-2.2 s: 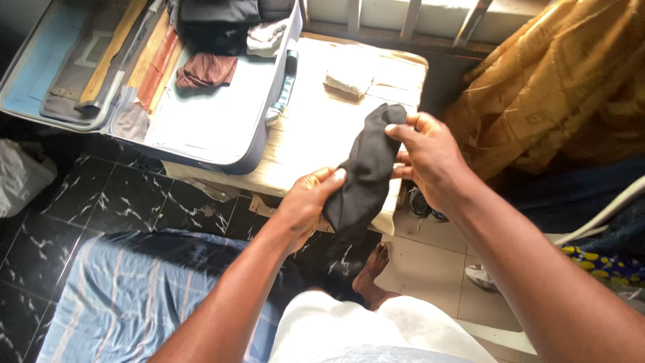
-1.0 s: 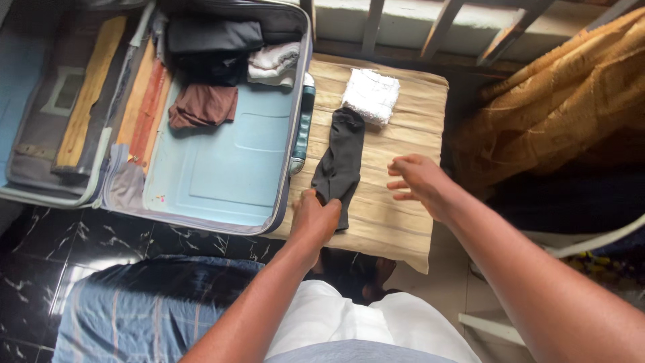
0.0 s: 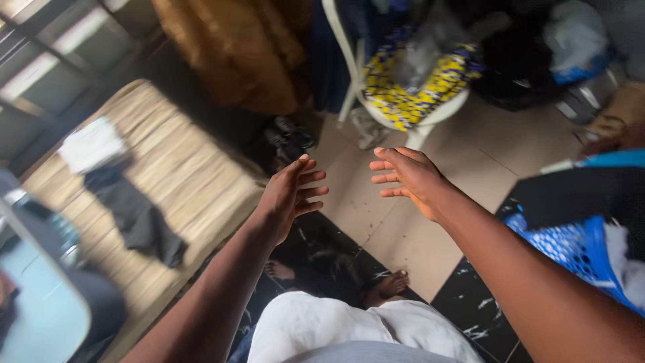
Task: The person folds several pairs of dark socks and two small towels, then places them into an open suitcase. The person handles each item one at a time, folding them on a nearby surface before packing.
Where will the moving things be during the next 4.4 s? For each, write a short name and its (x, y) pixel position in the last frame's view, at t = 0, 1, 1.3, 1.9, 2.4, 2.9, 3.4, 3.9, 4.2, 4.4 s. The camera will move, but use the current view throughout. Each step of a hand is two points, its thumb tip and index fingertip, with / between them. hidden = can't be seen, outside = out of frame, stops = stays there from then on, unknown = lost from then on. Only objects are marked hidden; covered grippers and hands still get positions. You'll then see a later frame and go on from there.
black sock: hidden outside outside outside outside outside outside (554, 293) (425, 315) (347, 340)
left hand: (304, 157)/(316, 165) outside/(615, 292) outside/(638, 313) outside outside outside (630, 309)/(604, 301) (440, 279)/(436, 264) (342, 307)/(347, 284) (293, 335)/(309, 306)
right hand: (379, 151)/(379, 156) outside outside outside outside outside outside (535, 253)/(518, 248) (416, 259)/(402, 270) (333, 275)/(331, 281)

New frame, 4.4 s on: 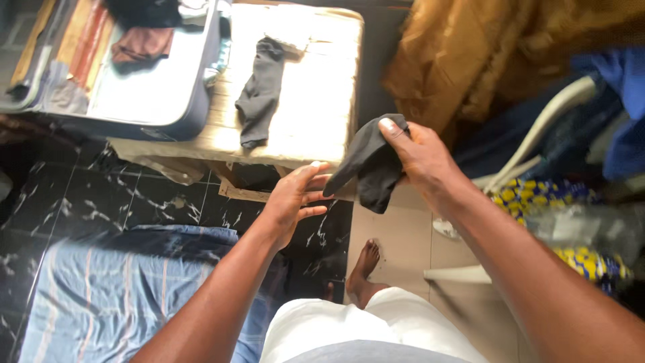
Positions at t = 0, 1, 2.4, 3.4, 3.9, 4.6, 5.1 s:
black sock: (371, 163) (242, 116) (378, 139) stops
left hand: (317, 164)/(331, 166) (243, 147)/(264, 170) (326, 156)/(333, 160) (472, 290)/(461, 281) (496, 359)/(481, 345) outside outside
right hand: (386, 121)/(372, 139) (290, 87)/(302, 87) (412, 161)/(402, 166) (550, 350)/(527, 331) outside outside outside

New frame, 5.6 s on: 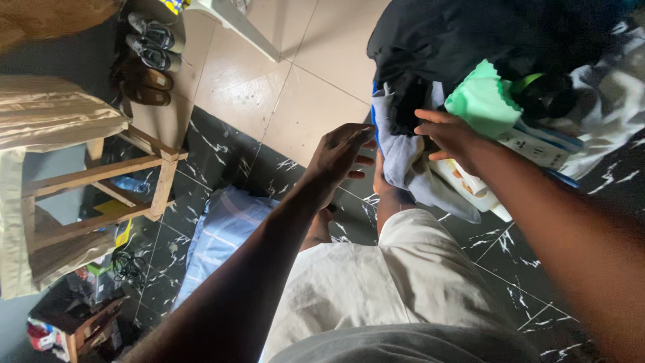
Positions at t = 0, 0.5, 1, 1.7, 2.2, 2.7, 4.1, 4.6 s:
black sock: (407, 101) (407, 101) (410, 108) (443, 148) (308, 179) (113, 212) outside outside
left hand: (368, 128)/(375, 130) (363, 132)/(370, 132) (370, 131)/(372, 135) (350, 140)/(359, 135) (260, 175)/(277, 162) (145, 218)/(170, 198) outside outside
right hand: (419, 131)/(419, 112) (416, 127)/(418, 106) (418, 119)/(421, 115) (454, 115)/(434, 111) (330, 114)/(331, 120) (177, 155)/(181, 152) outside outside

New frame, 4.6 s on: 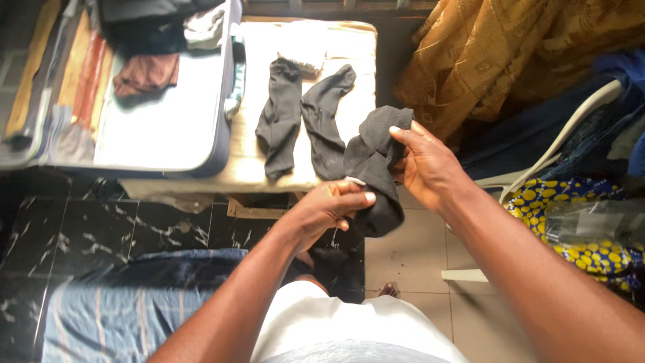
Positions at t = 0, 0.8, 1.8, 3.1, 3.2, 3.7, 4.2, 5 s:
black sock: (375, 166) (321, 93) (322, 63) (315, 47) (317, 44) (318, 56) (320, 64) (324, 63)
left hand: (373, 198)/(369, 203) (290, 102)/(333, 144) (316, 110)/(332, 128) (306, 68)/(299, 72) (304, 58)/(311, 69) (301, 42)/(302, 40) (306, 80)/(293, 101) (302, 84)/(307, 100)
right hand: (395, 131)/(383, 121) (350, 51)/(348, 52) (354, 46)/(354, 57) (333, 76)/(323, 67) (330, 70)/(321, 57) (329, 42)/(335, 45) (323, 88)/(333, 104) (334, 78)/(338, 87)

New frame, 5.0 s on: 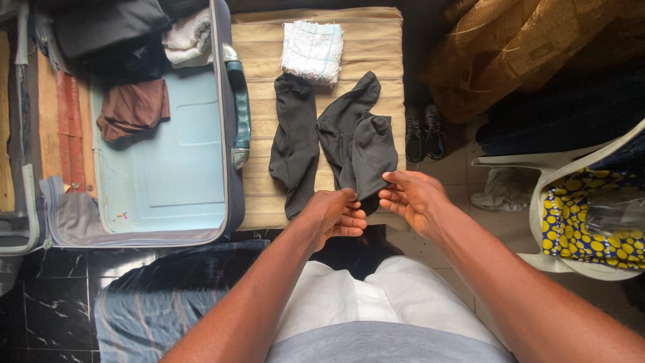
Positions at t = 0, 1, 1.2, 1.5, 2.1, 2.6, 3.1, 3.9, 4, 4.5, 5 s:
black sock: (372, 156) (370, 164) (365, 164) (360, 161) (359, 156) (350, 157) (349, 159) (347, 157) (347, 156) (340, 150) (314, 154)
left hand: (349, 192)/(357, 207) (345, 210)/(356, 184) (349, 187)/(342, 183) (344, 175)/(334, 187) (340, 195)/(356, 178) (337, 173)/(344, 165) (329, 176)/(344, 162) (328, 167)/(345, 151) (327, 165)/(343, 147) (334, 157)/(335, 138) (317, 159)/(319, 156)
right hand: (388, 175)/(391, 178) (379, 199)/(377, 193) (373, 186)/(376, 186) (374, 176)/(382, 166) (366, 187)/(366, 175) (356, 181)/(358, 171) (351, 174)/(357, 167) (358, 157)/(363, 149) (350, 167)/(356, 151) (349, 157)/(350, 141) (335, 139)/(330, 149)

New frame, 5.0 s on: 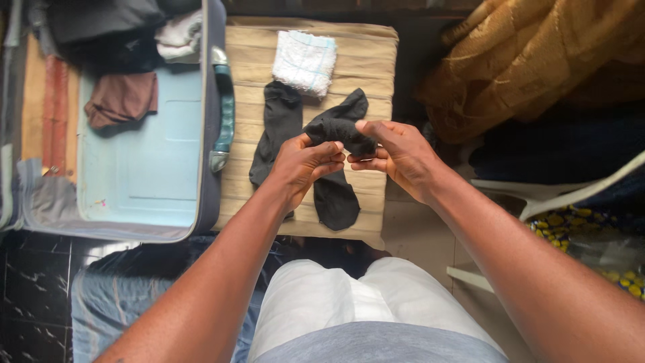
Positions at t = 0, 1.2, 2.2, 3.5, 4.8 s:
black sock: (334, 190) (334, 190) (334, 190) (361, 134) (361, 113)
black sock: (343, 134) (151, 89) (187, 93) (174, 30) (174, 30)
left hand: (337, 144)/(337, 142) (194, 98)/(206, 103) (211, 106)/(221, 107) (365, 183)/(355, 189) (367, 211)/(366, 171)
right hand: (362, 124)/(352, 135) (250, 110)/(251, 104) (245, 125)/(245, 131) (387, 174)/(395, 166) (376, 182)/(372, 180)

